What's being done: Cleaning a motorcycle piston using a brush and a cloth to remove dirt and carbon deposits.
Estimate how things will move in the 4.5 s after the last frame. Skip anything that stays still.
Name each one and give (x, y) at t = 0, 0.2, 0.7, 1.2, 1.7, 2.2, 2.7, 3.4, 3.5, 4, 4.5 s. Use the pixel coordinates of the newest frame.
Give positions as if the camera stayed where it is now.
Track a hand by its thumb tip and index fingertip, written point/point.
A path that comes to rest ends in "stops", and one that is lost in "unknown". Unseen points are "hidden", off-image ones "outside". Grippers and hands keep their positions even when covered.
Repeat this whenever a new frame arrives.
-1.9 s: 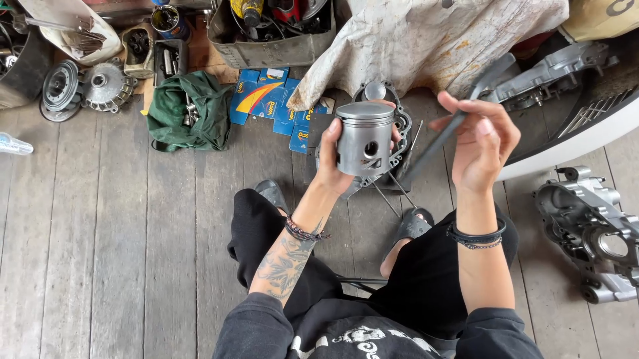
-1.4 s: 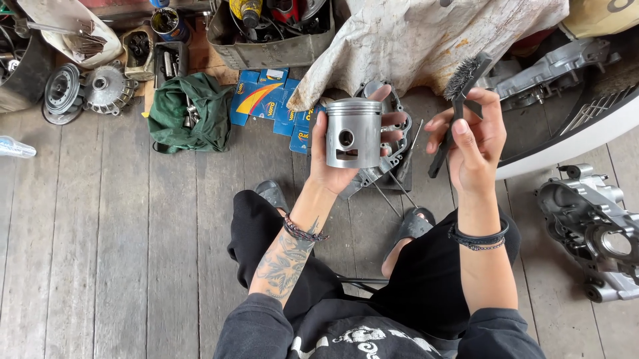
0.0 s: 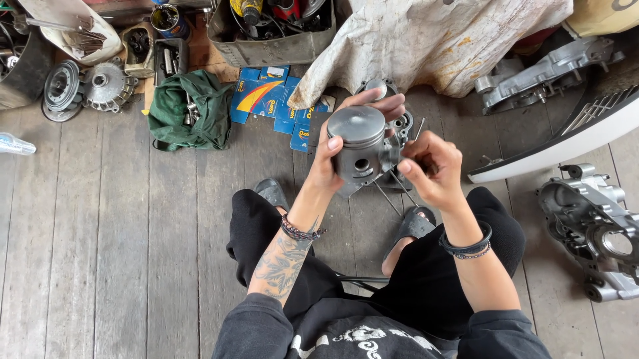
silver metal piston: (356, 143) (354, 140) (355, 142) (353, 142) (354, 142) (351, 137) (346, 135) (348, 138) (348, 138) (353, 142) (353, 144)
black-handled wire brush: (407, 170) (406, 167) (411, 158) (412, 152) (409, 156) (400, 160) (396, 169) (399, 161) (397, 170) (403, 161) (403, 161)
left hand: (334, 144)/(379, 89) (330, 139)/(375, 90) (331, 139)/(377, 92) (327, 137)/(377, 93) (328, 136)/(381, 96) (326, 138)/(367, 94) (327, 142)/(356, 90) (327, 140)/(359, 93) (325, 142)/(364, 93) (336, 158)/(373, 100) (336, 153)/(383, 101)
right hand: (399, 162)/(404, 159) (391, 166)/(399, 162) (400, 153)/(405, 154) (401, 146)/(405, 150) (397, 155)/(402, 157) (392, 161)/(396, 163) (388, 172)/(398, 183) (391, 162)/(398, 179) (389, 171)/(397, 185) (396, 157)/(402, 175) (396, 159)/(403, 175)

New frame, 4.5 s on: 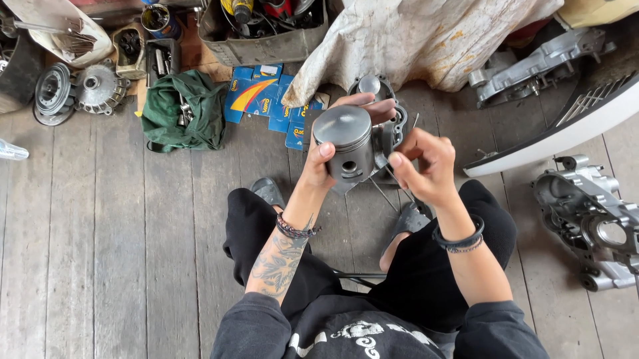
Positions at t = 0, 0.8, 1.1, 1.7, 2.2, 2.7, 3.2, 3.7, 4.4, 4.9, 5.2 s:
silver metal piston: (344, 142) (350, 127) (350, 120) (376, 118) (338, 119) (325, 119) (333, 122) (337, 124) (354, 115) (343, 129) (348, 135)
black-handled wire brush: (395, 157) (390, 150) (389, 146) (406, 160) (387, 152) (371, 160) (370, 163) (375, 160) (388, 146) (382, 155) (377, 165)
left hand: (327, 151)/(373, 97) (349, 139)/(351, 82) (344, 128)/(340, 79) (384, 124)/(368, 79) (355, 110)/(335, 82) (345, 117)/(324, 91) (337, 121)/(319, 82) (339, 123)/(327, 83) (354, 120)/(332, 66) (339, 123)/(349, 84) (330, 105)/(353, 87)
right hand: (388, 155)/(396, 171) (389, 150)/(396, 161) (390, 145)/(397, 158) (407, 162)/(414, 170) (386, 153)/(398, 159) (368, 160)/(382, 169) (368, 163)/(375, 170) (370, 159)/(376, 165) (388, 146)/(394, 156) (381, 156)/(388, 164) (375, 162)/(381, 166)

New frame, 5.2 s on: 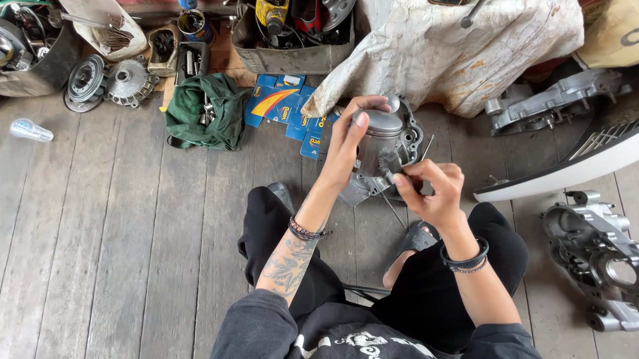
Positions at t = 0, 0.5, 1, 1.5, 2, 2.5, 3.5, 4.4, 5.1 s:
silver metal piston: (376, 143) (375, 147) (374, 148) (375, 132) (373, 123) (373, 125) (360, 126) (369, 125) (373, 126)
black-handled wire brush: (399, 175) (415, 165) (417, 161) (409, 161) (398, 161) (404, 156) (392, 167) (402, 156) (406, 156)
left hand: (365, 113)/(386, 98) (369, 115)/(388, 112) (370, 116)/(389, 116) (383, 118)/(385, 98) (385, 123)/(373, 90) (389, 125)/(377, 94) (361, 111)/(352, 86) (380, 120)/(365, 89) (383, 122)/(368, 89)
right hand: (398, 171)/(403, 177) (402, 161)/(407, 165) (405, 160)/(412, 160) (404, 159)/(411, 161) (399, 161)/(405, 171) (405, 156)/(410, 166) (391, 170)/(397, 174) (403, 159)/(408, 166) (405, 157)/(411, 165)

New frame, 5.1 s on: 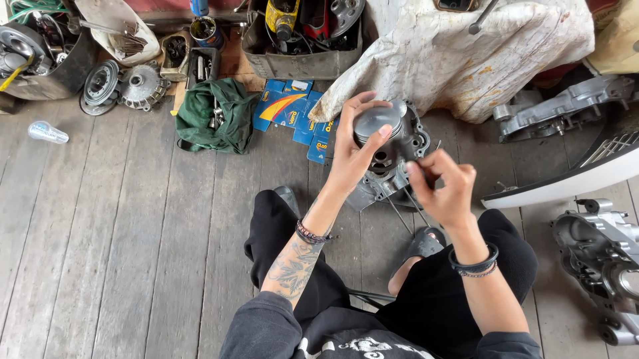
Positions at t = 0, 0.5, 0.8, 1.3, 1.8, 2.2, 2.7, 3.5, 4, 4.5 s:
silver metal piston: (379, 132) (379, 132) (380, 132) (379, 132) (379, 133) (380, 134) (380, 139) (375, 144) (368, 139) (366, 139)
black-handled wire brush: (412, 162) (413, 159) (413, 159) (410, 162) (405, 169) (405, 168) (404, 170) (412, 165) (403, 178) (403, 178)
left hand: (390, 128)/(375, 95) (390, 126)/(374, 95) (389, 126)/(374, 95) (387, 125)/(373, 94) (387, 126)/(374, 95) (385, 125)/(374, 94) (385, 125)/(379, 98) (366, 117)/(376, 98) (349, 112)/(368, 95) (342, 111)/(365, 96)
right hand: (412, 163)/(418, 171) (415, 158)/(420, 170) (415, 159)/(420, 171) (409, 164)/(414, 172) (403, 169)/(408, 176) (404, 168)/(409, 177) (403, 171)/(409, 179) (415, 163)/(418, 174) (400, 179)/(406, 187) (401, 178)/(409, 188)

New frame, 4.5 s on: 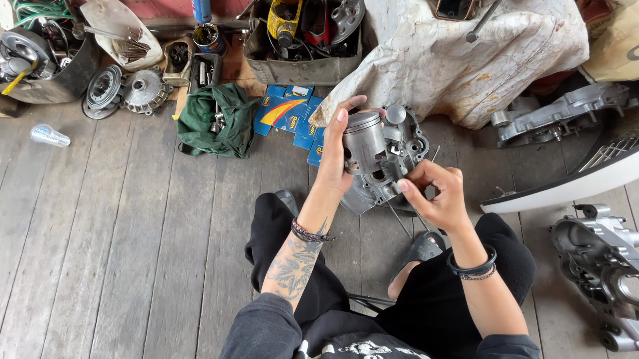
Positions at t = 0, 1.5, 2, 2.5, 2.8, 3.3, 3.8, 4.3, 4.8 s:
black-handled wire brush: (402, 181) (402, 184) (404, 174) (388, 188) (404, 173) (405, 173) (405, 171) (416, 174) (417, 179)
left hand: (342, 114)/(364, 100) (346, 125)/(360, 104) (350, 127)/(355, 106) (345, 121)/(351, 109) (349, 123)/(356, 108) (358, 127)/(368, 113) (367, 131)/(372, 112) (389, 147)/(378, 118) (388, 151)/(379, 122)
right hand: (400, 180)/(408, 190) (396, 185)/(404, 192) (405, 176)/(411, 183) (385, 189)/(391, 195) (403, 174)/(408, 181) (404, 173)/(405, 181) (404, 170)/(407, 180) (412, 174)/(413, 174) (411, 178)/(413, 179)

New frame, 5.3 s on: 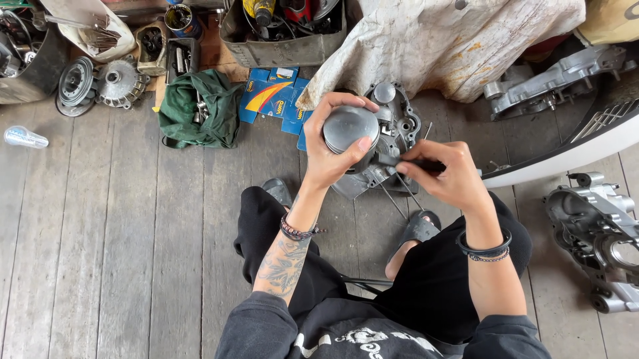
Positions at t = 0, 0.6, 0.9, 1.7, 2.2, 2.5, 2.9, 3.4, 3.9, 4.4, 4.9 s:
silver metal piston: (351, 135) (351, 135) (351, 134) (349, 133) (348, 132) (346, 131) (345, 129) (344, 129) (337, 125) (343, 122) (367, 118)
black-handled wire brush: (405, 163) (401, 168) (401, 168) (403, 165) (402, 166) (402, 156) (401, 154) (394, 169) (402, 148) (388, 155) (414, 136)
left hand: (371, 137)/(360, 105) (371, 138)/(360, 105) (370, 138)/(357, 103) (369, 139)/(354, 101) (367, 137)/(354, 100) (368, 134)/(351, 100) (367, 133)/(350, 101) (362, 128)/(348, 98) (318, 109)/(325, 85) (337, 112)/(326, 80) (353, 102)/(357, 83)
right hand: (398, 161)/(401, 162) (397, 169)/(401, 170) (397, 167)/(401, 169) (398, 164)/(402, 166) (395, 166)/(399, 168) (398, 157)/(399, 159) (399, 155)/(400, 156) (391, 169)/(396, 171) (396, 153)/(403, 143) (386, 156)/(385, 154) (417, 137)/(412, 134)

